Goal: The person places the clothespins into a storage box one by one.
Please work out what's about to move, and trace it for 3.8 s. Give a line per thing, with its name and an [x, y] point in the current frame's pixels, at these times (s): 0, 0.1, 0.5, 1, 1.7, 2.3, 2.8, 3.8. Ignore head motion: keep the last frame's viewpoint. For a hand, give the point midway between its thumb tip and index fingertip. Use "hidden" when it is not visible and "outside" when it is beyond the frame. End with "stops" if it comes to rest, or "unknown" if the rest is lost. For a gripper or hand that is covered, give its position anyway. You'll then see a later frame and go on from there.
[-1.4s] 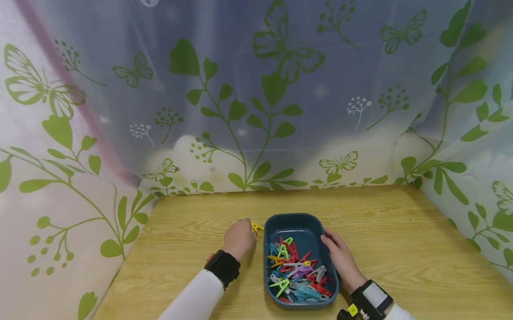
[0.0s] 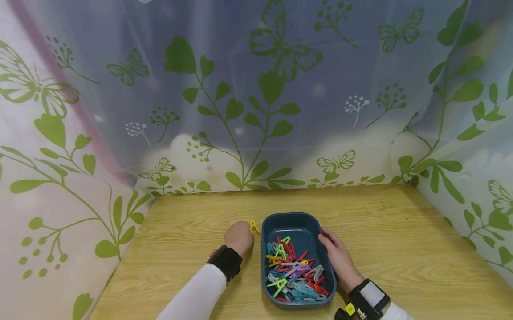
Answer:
yellow clothespin: [254, 228] [253, 228] [251, 228] [263, 217] [301, 256] [297, 251] stops
left hand: [250, 232] [249, 232] [246, 230] [258, 225] [289, 258] [283, 247] [274, 242] [265, 237]

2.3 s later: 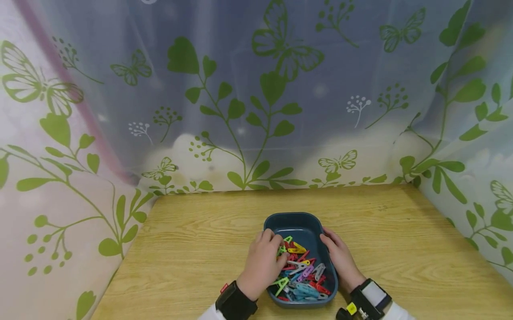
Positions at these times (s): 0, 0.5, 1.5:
left hand: [284, 246] [275, 242] [267, 236]

